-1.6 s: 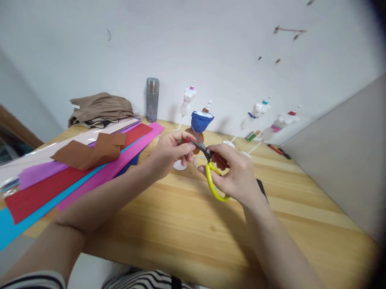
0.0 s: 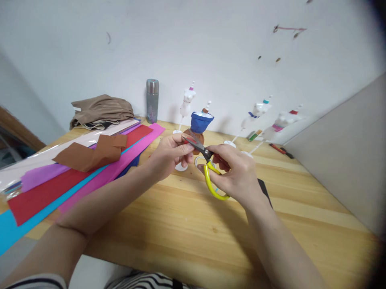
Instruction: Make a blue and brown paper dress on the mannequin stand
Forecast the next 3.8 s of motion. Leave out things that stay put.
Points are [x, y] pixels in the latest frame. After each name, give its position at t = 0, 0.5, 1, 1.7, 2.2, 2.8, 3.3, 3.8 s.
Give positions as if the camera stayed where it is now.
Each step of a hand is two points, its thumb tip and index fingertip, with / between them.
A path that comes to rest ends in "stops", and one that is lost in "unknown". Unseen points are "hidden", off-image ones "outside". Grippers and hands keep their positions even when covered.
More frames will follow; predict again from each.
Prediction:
scissors with yellow and red handles: [209, 160] [209, 159] [208, 159] [210, 157] [187, 192] [176, 194] stops
small red paper piece: [189, 141] [188, 140] [186, 141] [188, 140] [177, 135] [190, 143] [193, 148] [194, 147]
left hand: [200, 145]/[192, 148] [199, 145]/[191, 147] [200, 146]/[191, 147] [198, 141]/[192, 146] [184, 138]/[182, 138] [197, 144]/[194, 147] [200, 149]/[196, 150] [201, 146]/[196, 149]
right hand: [204, 163]/[203, 154] [202, 162]/[202, 154] [203, 161]/[202, 154] [201, 158]/[203, 154] [193, 195]/[186, 195] [197, 165]/[195, 169] [202, 161]/[196, 164] [204, 162]/[206, 171]

